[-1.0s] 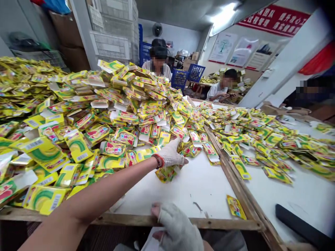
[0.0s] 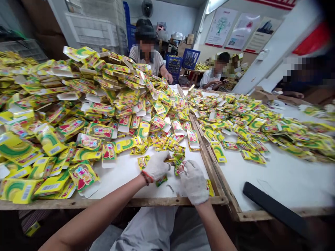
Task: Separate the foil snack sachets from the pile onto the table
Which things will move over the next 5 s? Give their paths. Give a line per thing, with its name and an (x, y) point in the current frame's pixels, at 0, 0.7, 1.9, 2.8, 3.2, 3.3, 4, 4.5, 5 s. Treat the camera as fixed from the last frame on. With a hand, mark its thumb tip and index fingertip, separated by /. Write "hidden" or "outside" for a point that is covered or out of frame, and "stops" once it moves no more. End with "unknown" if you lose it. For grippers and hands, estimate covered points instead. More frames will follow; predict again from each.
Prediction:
yellow snack carton: (127, 144) (127, 144) (127, 144) (132, 142) (162, 160) (165, 167) (170, 167) (173, 172) (171, 172)
small stack of foil sachets: (180, 169) (178, 171) (174, 159) (177, 164) (180, 162) (181, 163) (181, 163) hidden hidden
left hand: (173, 164)/(172, 162) (179, 167)/(175, 170) (172, 157)/(167, 161) (125, 148)/(128, 140) (156, 158)/(156, 159) (165, 166)/(164, 158) (166, 173)/(167, 160) (165, 178)/(170, 162) (171, 178)/(168, 168)
right hand: (181, 167)/(180, 162) (180, 167)/(177, 171) (176, 156)/(177, 162) (175, 161)/(177, 161) (179, 160)/(177, 159) (180, 160)/(178, 161) (179, 160)/(179, 161) (178, 167)/(177, 170) (169, 172)/(171, 183)

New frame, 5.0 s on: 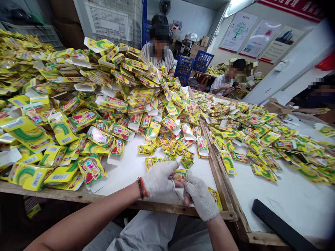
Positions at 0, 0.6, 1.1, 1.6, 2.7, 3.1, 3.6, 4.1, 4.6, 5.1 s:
yellow snack carton: (153, 130) (153, 130) (153, 130) (153, 130) (161, 124) (175, 160) (176, 171) (179, 166) (175, 166) (259, 126)
small stack of foil sachets: hidden hidden (181, 164) (183, 164) (185, 165) (186, 167) (187, 173) hidden hidden hidden
left hand: (181, 184)/(178, 173) (181, 157)/(181, 159) (179, 163)/(176, 165) (177, 156)/(172, 161) (169, 142)/(164, 121) (174, 168)/(178, 153) (171, 176)/(176, 164) (175, 173)/(179, 158) (178, 166)/(175, 163) (163, 158)/(160, 155)
right hand: (180, 179)/(181, 190) (202, 157)/(201, 158) (187, 164)/(186, 162) (183, 163)/(184, 164) (188, 161)/(183, 160) (186, 163)/(186, 162) (185, 170)/(184, 169) (187, 166)/(183, 162) (180, 166)/(182, 174) (207, 160)/(203, 160)

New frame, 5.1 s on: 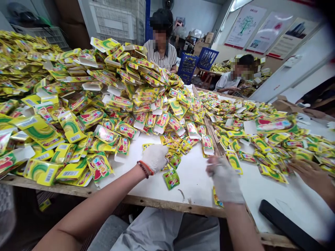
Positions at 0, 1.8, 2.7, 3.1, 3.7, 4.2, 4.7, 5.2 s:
yellow snack carton: hidden hidden (176, 167) (178, 170) (178, 168) (181, 168) (184, 169) (196, 157)
small stack of foil sachets: hidden (191, 164) (190, 174) (191, 176) (190, 170) hidden hidden hidden
right hand: (214, 159)/(209, 159) (188, 161)/(188, 160) (192, 172)/(190, 174) (188, 170)/(189, 176) (190, 169)/(190, 168) (187, 170)/(184, 167) (184, 171)/(179, 172) (205, 164)/(204, 168)

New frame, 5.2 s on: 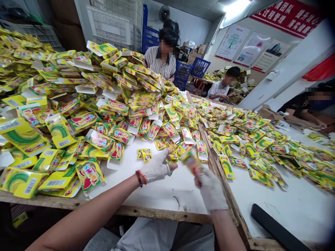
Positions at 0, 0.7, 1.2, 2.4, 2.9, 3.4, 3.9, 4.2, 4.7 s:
yellow snack carton: (171, 131) (171, 131) (171, 131) (175, 132) (177, 164) (179, 171) (181, 172) (177, 167) hidden
small stack of foil sachets: hidden hidden (189, 161) (184, 168) (189, 169) (187, 171) hidden hidden hidden
left hand: (174, 165)/(172, 158) (169, 162)/(166, 158) (170, 168)/(171, 165) (176, 134)/(182, 132) (171, 170)/(178, 158) (173, 176)/(178, 164) (177, 178)/(182, 165) (177, 165)/(176, 162) (164, 147)/(164, 149)
right hand: (201, 170)/(200, 174) (186, 155)/(186, 157) (190, 162)/(190, 165) (183, 167)/(183, 168) (190, 168)/(189, 167) (186, 172)/(184, 172) (180, 175)/(177, 178) (181, 168)/(183, 174) (191, 151)/(190, 150)

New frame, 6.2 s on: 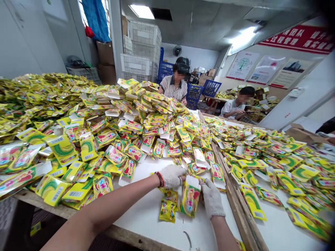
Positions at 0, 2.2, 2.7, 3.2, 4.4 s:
yellow snack carton: hidden (198, 227) (198, 227) (198, 227) (194, 217)
small stack of foil sachets: hidden (217, 193) (228, 207) (203, 210) (216, 224)
left hand: (185, 177)/(183, 174) (186, 140)/(183, 133) (174, 174)/(177, 173) (201, 204)/(201, 207) (185, 222)/(187, 204)
right hand: (198, 181)/(201, 188) (221, 192)/(219, 195) (229, 207)/(230, 209) (204, 208)/(202, 203) (217, 219)/(213, 215)

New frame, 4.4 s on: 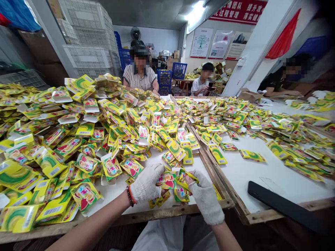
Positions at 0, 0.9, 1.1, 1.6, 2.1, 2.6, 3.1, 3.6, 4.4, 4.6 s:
yellow snack carton: (166, 181) (170, 179) (172, 172) (227, 128) hidden hidden hidden hidden hidden hidden
yellow snack carton: (181, 193) (181, 193) (181, 193) (181, 193) (181, 193) (181, 193) (181, 193) (188, 182) (181, 179) (181, 177)
small stack of foil sachets: hidden hidden hidden hidden (162, 170) (174, 166) (195, 162) (204, 167) (203, 169) (199, 175)
left hand: (165, 189)/(165, 175) (165, 186)/(167, 173) (166, 178)/(171, 164) (157, 166)/(158, 165) (153, 159)/(154, 159) (172, 171)/(166, 164) (180, 163)/(176, 160) (189, 190)/(186, 166) (182, 186)/(183, 167) (183, 186)/(183, 170)
right hand: (185, 175)/(185, 175) (180, 184)/(176, 184) (179, 175)/(178, 180) (227, 141)/(218, 139) (168, 171)/(165, 169) (174, 167)/(175, 166) (191, 162)/(190, 159) (201, 165)/(200, 165) (200, 167)/(201, 165) (194, 173)/(194, 171)

